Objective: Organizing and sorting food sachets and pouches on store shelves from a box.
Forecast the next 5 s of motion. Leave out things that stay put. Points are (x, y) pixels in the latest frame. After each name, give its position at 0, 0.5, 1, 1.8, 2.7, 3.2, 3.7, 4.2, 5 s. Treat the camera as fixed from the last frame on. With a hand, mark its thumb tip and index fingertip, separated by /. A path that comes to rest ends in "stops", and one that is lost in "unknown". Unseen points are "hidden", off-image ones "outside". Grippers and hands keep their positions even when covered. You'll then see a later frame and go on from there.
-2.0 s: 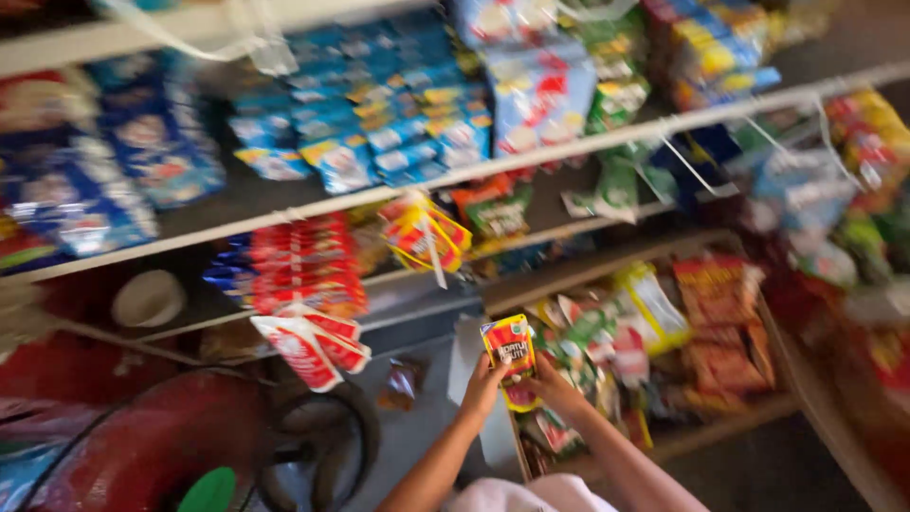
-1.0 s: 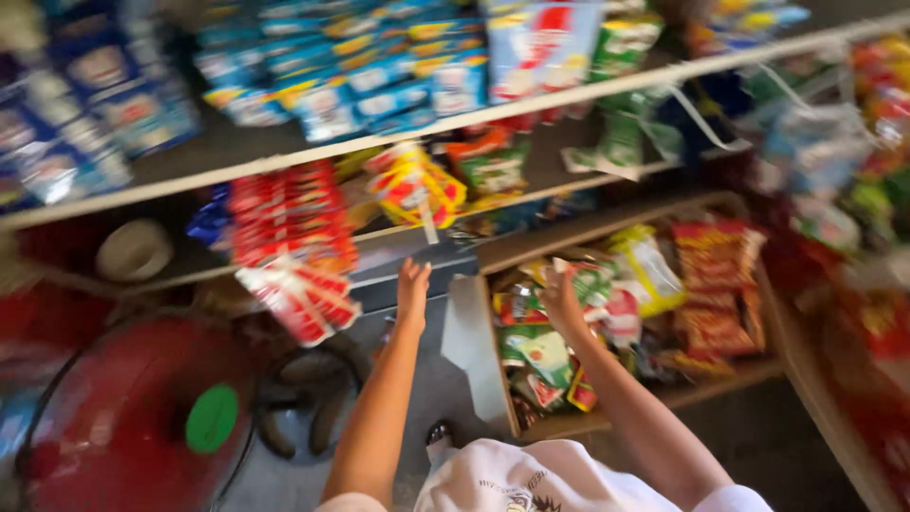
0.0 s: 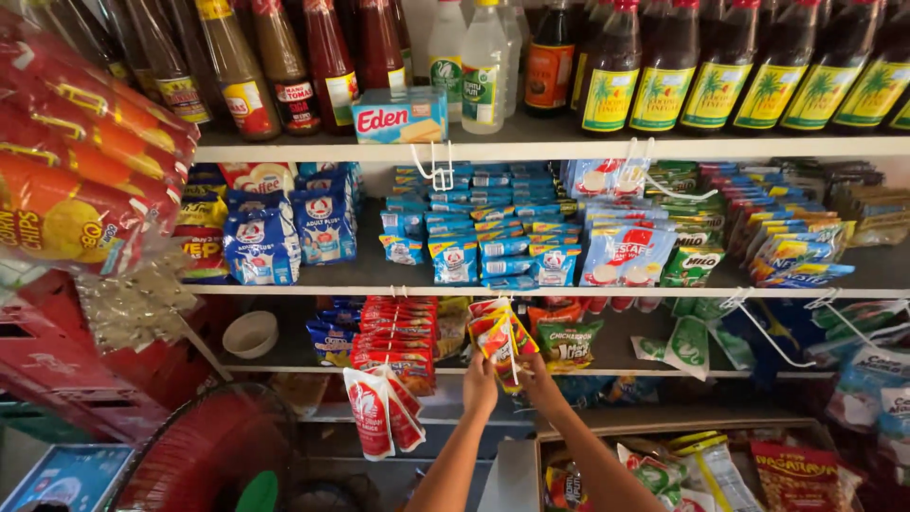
yellow and red sauce pouch: (502, 348) (521, 403) (548, 457) (627, 467) stops
yellow and red sauce pouch: hidden (511, 336) (511, 336) (511, 336) (492, 342) (504, 397) (520, 425) (568, 498) (650, 453)
left hand: (497, 354)/(488, 348) (507, 397)/(508, 401) (533, 465)/(528, 465) (595, 467)/(581, 446) (490, 360)/(477, 334) (496, 389)/(489, 378) (511, 423)/(509, 410) outside/(558, 504) (506, 410)/(492, 398)
right hand: (514, 372)/(516, 358) (544, 420)/(535, 409) (560, 488)/(552, 468) outside/(655, 511) (497, 375)/(500, 351) (510, 410)/(514, 389) (533, 445)/(534, 425) outside (618, 493)/(611, 484)

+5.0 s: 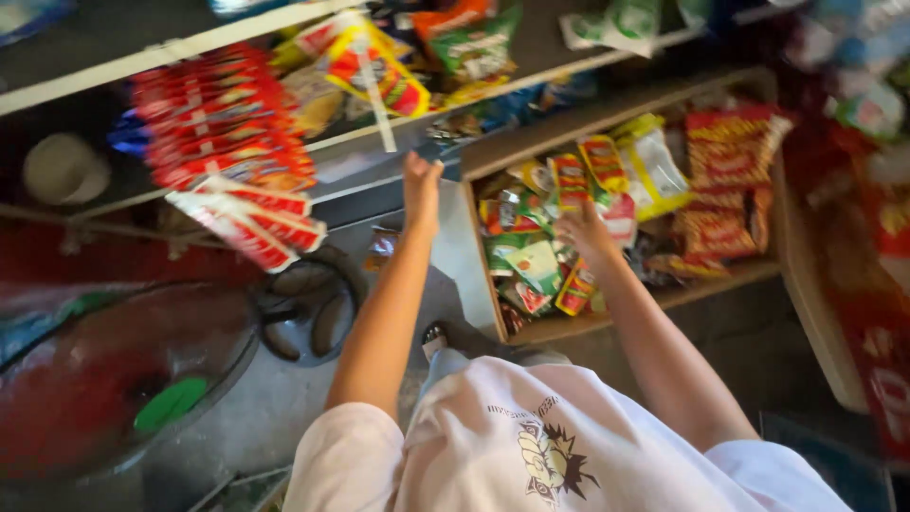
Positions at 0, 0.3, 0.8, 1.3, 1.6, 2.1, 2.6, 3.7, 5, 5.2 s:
yellow and red sauce pouch: (377, 73) (377, 73) (399, 142) (413, 205) (473, 225) (565, 284) hidden hidden hidden hidden
red and white sauce pouch: hidden hidden (368, 66) (368, 66) (368, 66) (368, 66) (368, 66) (402, 116) (561, 209) (554, 182)
left hand: (442, 163)/(425, 152) (388, 123)/(373, 107) (406, 118)/(401, 105) (436, 182)/(427, 167) (480, 227)/(470, 209) (552, 288)/(545, 266) (451, 194)/(431, 176) (405, 102)/(397, 88) (549, 216)/(541, 204) (500, 190)/(486, 179)
right hand: (570, 210)/(564, 203) (453, 146)/(455, 105) (425, 140)/(429, 118) (455, 202)/(454, 180) (496, 241)/(496, 217) (553, 305)/(559, 283) (588, 255)/(597, 242) (421, 125)/(424, 102) (569, 249)/(573, 232) (580, 226)/(588, 211)

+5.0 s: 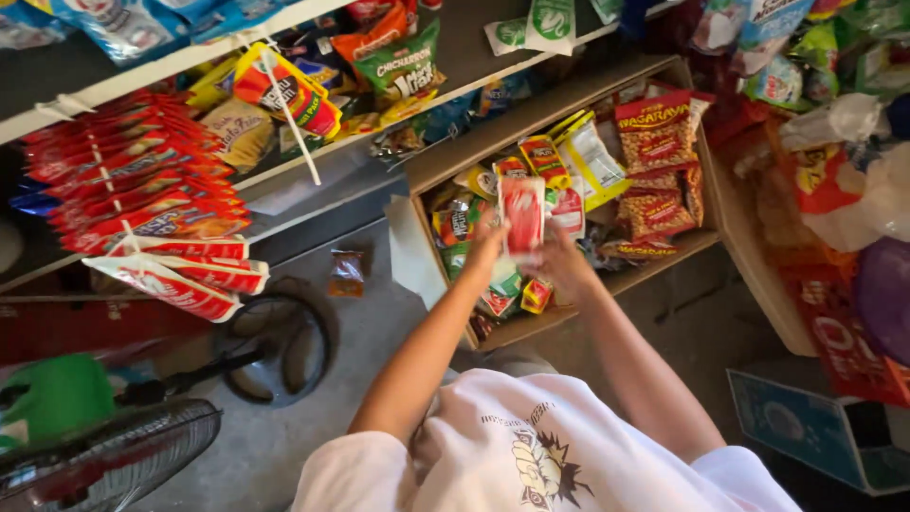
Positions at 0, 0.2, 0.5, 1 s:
red and white sauce pouch: (520, 216) (510, 189) hidden hidden
left hand: (508, 225)/(500, 212) (455, 203)/(439, 193) (354, 186)/(334, 178) (330, 117)/(308, 86)
right hand: (534, 257)/(536, 238) (542, 231)/(548, 214) (481, 203)/(480, 185) (340, 133)/(329, 95)

